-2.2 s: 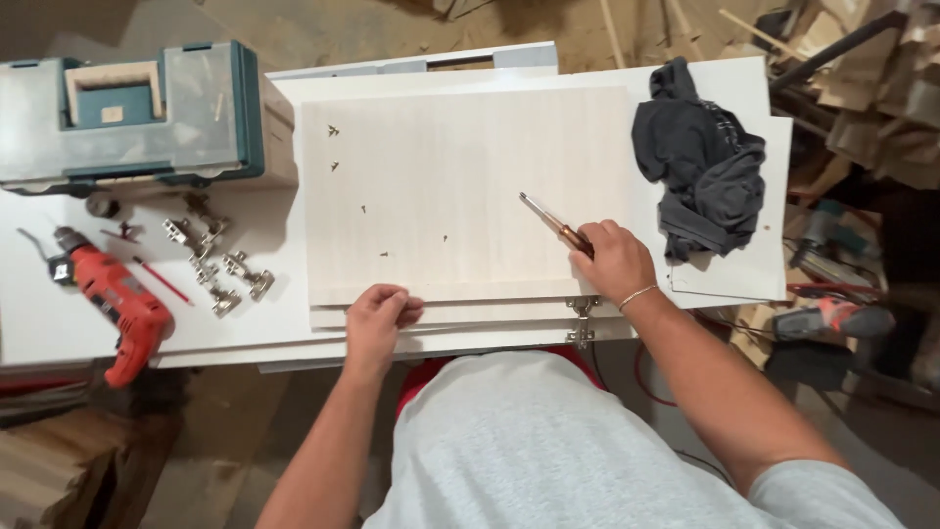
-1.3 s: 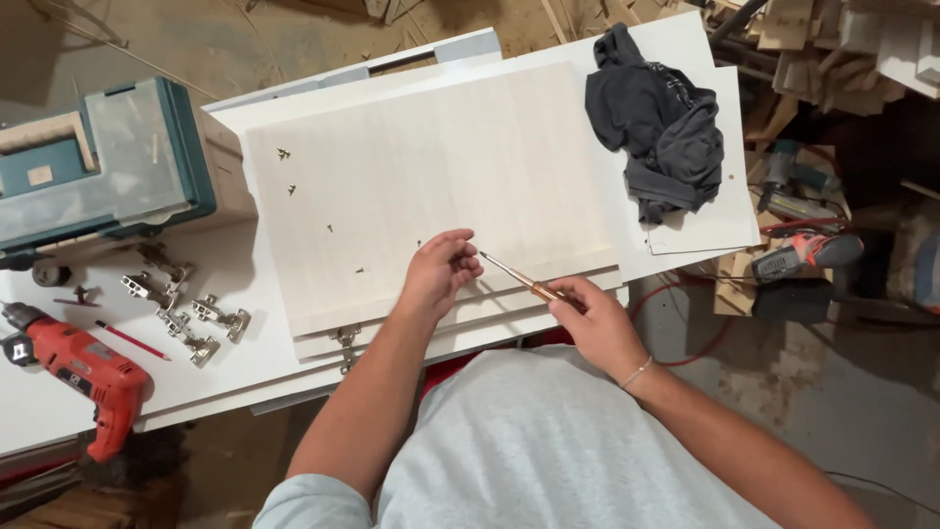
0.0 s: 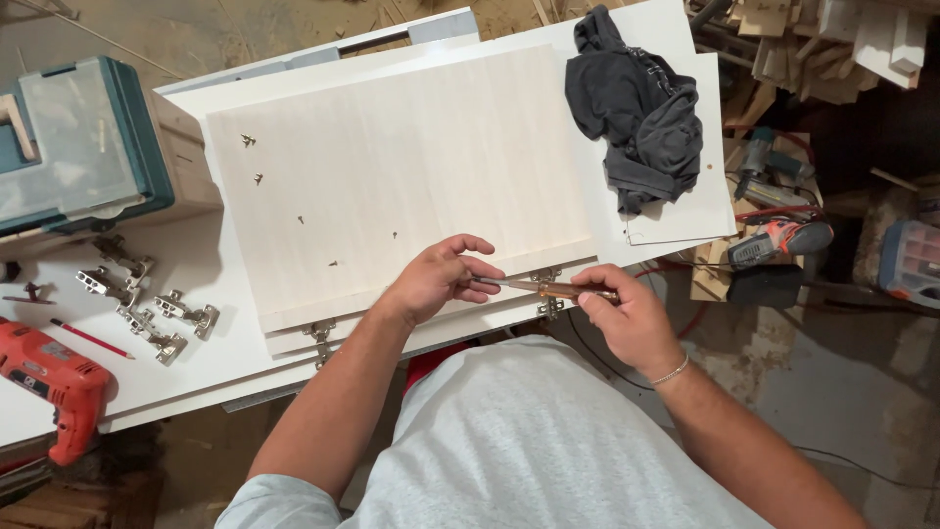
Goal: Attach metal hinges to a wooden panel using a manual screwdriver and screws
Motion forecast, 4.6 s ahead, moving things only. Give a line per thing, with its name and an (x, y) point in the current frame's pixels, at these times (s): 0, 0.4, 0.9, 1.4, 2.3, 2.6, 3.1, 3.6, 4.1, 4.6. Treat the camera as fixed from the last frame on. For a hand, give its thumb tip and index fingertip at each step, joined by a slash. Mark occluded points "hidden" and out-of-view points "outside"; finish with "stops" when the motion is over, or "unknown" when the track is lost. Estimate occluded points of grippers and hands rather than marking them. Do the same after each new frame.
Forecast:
wooden-handled screwdriver: (548, 289) (547, 291) (546, 280) (645, 268) (645, 269) (646, 267) (641, 270) (641, 299) (616, 290) (607, 285)
small metal screw: hidden hidden (483, 265) (573, 231) (576, 234) (574, 231) (574, 236) (574, 276) (559, 274) (553, 274)
left hand: (466, 276)/(490, 251) (469, 276)/(494, 247) (467, 228)/(475, 222) (487, 301)/(497, 270) (520, 295)/(539, 274) (520, 295)/(539, 274) (516, 300)/(542, 276) (524, 292)/(541, 278) stops
right hand: (585, 294)/(578, 280) (580, 297)/(574, 279) (596, 291)/(587, 276) (685, 291)/(682, 274) (688, 298)/(684, 280) (690, 293)/(684, 277) (685, 294)/(684, 279) (678, 313)/(675, 295) (642, 301)/(639, 282) (626, 294)/(622, 279)

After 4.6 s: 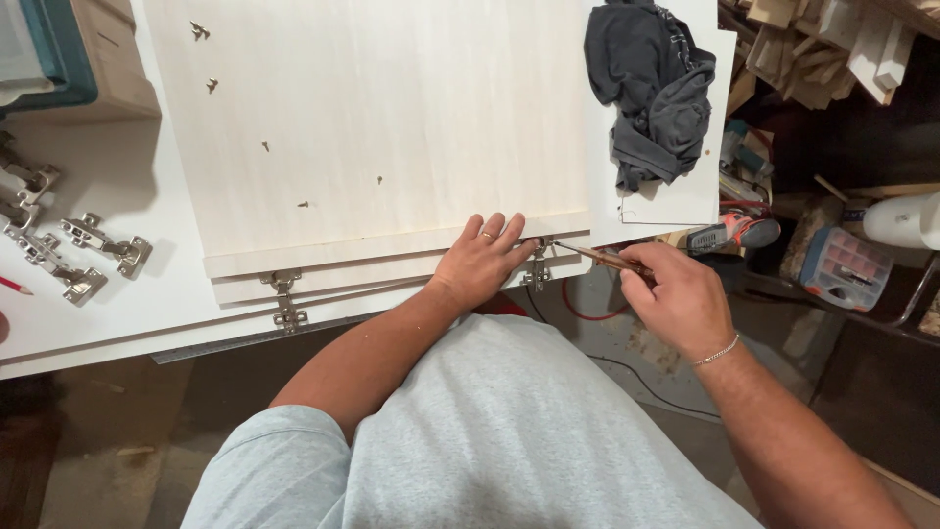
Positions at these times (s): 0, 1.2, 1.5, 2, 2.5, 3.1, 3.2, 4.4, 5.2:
wooden-handled screwdriver: (605, 259) (580, 258) (581, 254) (569, 257) stops
right hand: (624, 271)/(621, 254) (595, 280)/(596, 267) (591, 277)/(596, 237) (607, 276)/(574, 261) (598, 276)/(578, 248) (585, 260)/(592, 241) (611, 280)/(566, 256) (580, 272)/(588, 234) (588, 261)/(600, 260)

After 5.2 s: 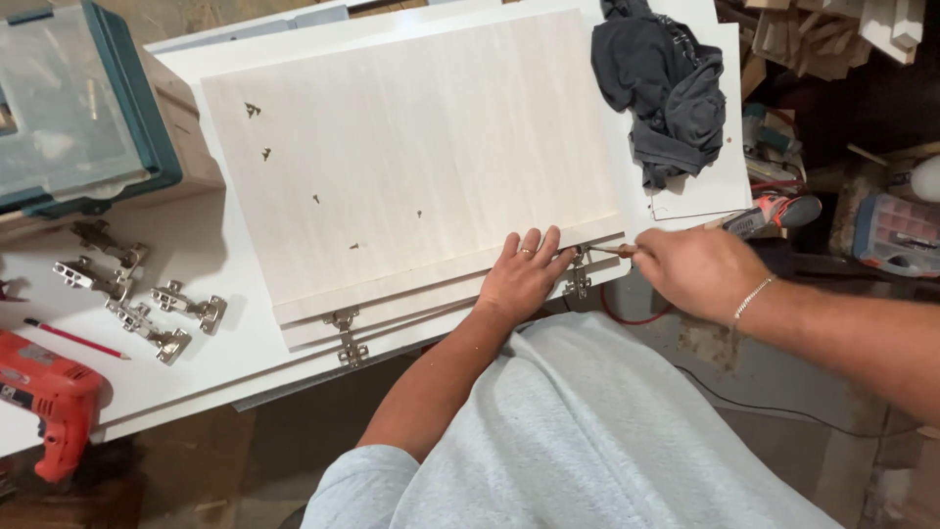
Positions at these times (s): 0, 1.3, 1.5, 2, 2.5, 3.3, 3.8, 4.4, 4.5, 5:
wooden-handled screwdriver: (624, 251) (627, 255) (631, 253) (616, 256) (606, 287) (597, 293) (604, 297) (603, 296) (603, 295) (606, 287)
left hand: (554, 268)/(571, 247) (557, 265)/(573, 249) (556, 267)/(574, 250) (554, 269)/(582, 243) (427, 224)/(413, 220) (418, 220)/(413, 222) (403, 240)/(403, 215) (426, 227)/(425, 228) (430, 226)/(429, 225) (460, 221)/(458, 214)
right hand: (641, 257)/(652, 255) (656, 278)/(639, 261) (640, 262)/(642, 247) (645, 274)/(636, 260) (643, 309)/(632, 291) (630, 305)/(620, 284) (641, 311)/(629, 293) (636, 307)/(626, 290) (635, 307)/(625, 289) (637, 300)/(626, 280)

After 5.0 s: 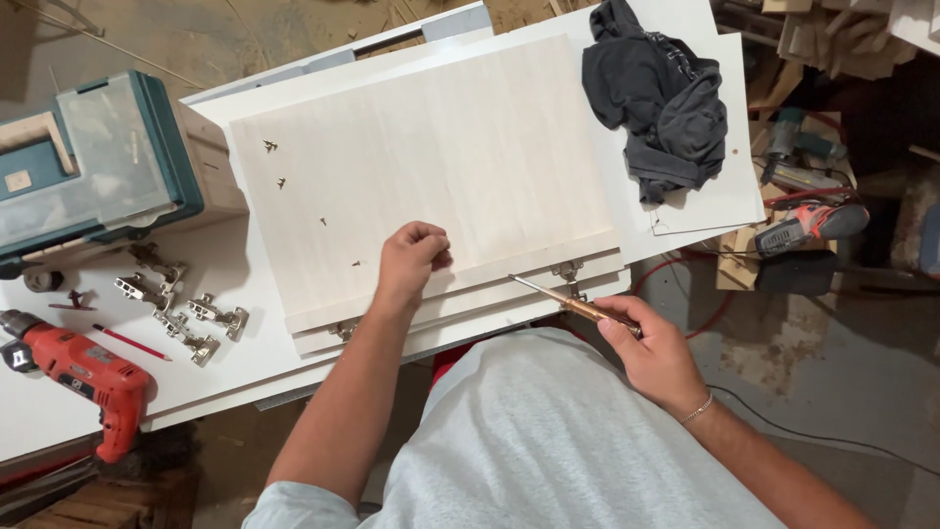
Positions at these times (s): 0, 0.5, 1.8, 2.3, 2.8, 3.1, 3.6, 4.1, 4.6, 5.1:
wooden-handled screwdriver: (576, 306) (558, 297) (576, 297) (615, 293) (607, 288) (604, 287) (598, 284) (595, 285) (593, 271) (584, 274)
small metal screw: hidden (490, 263) (501, 268) (551, 270) hidden hidden hidden hidden hidden hidden
left hand: (444, 242)/(444, 236) (469, 255)/(475, 247) (492, 264)/(505, 265) (552, 271)/(548, 267) (551, 283)/(562, 273) (550, 282)/(561, 272) (546, 299)/(548, 247) (541, 298)/(542, 251) stops
right hand: (605, 318)/(596, 299) (589, 319)/(582, 294) (615, 315)/(609, 292) (647, 310)/(644, 291) (619, 296)/(617, 280) (610, 294)/(609, 279) (601, 295)/(602, 278) (600, 303)/(620, 286) (589, 279)/(627, 271) (593, 292)/(611, 267)

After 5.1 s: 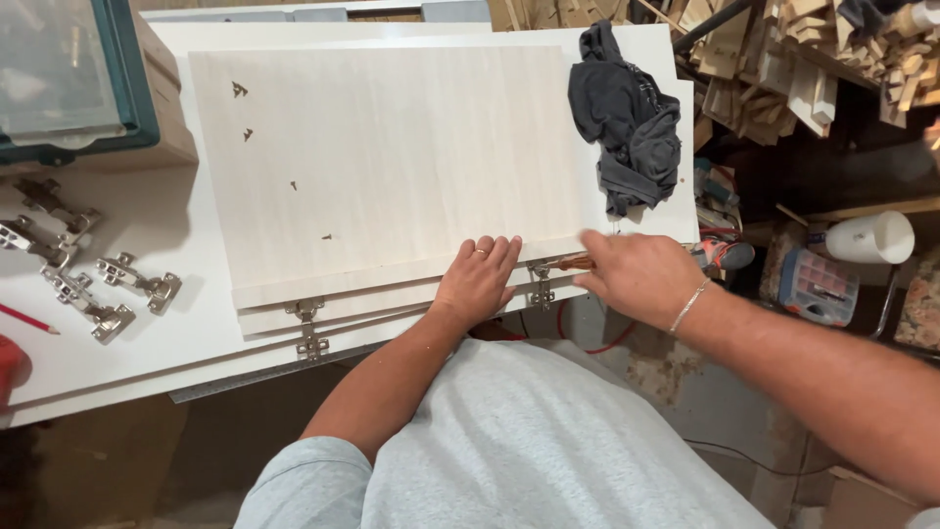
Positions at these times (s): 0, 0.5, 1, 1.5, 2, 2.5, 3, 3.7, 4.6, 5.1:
wooden-handled screwdriver: (573, 263) (569, 270) (572, 279) (568, 279) (566, 280) (565, 278) (560, 277) (568, 283) stops
right hand: (580, 281)/(599, 258) (593, 288)/(581, 271) (606, 301)/(579, 284) (595, 294)/(575, 282) (589, 300)/(573, 290) (601, 294)/(575, 282) (590, 297)/(567, 279) (574, 296)/(568, 271) (578, 289)/(578, 273) (585, 305)/(570, 281)

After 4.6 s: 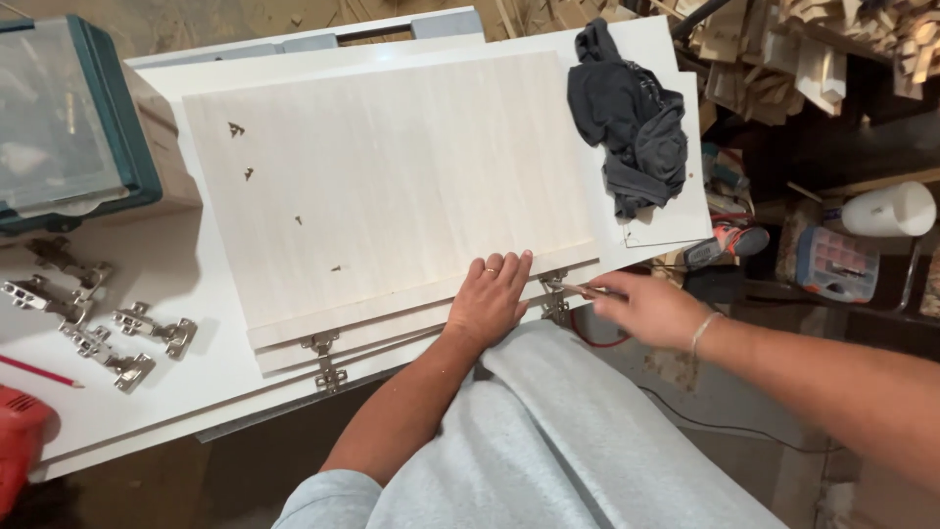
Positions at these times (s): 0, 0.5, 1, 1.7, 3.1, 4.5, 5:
wooden-handled screwdriver: (592, 291) (585, 293) (582, 287) (576, 289) (626, 292) (598, 294) (594, 293)
right hand: (596, 302)/(594, 283) (605, 317)/(587, 293) (609, 314)/(593, 295) (595, 313)/(588, 299) (641, 313)/(634, 288) (612, 313)/(602, 290) (616, 313)/(598, 290)

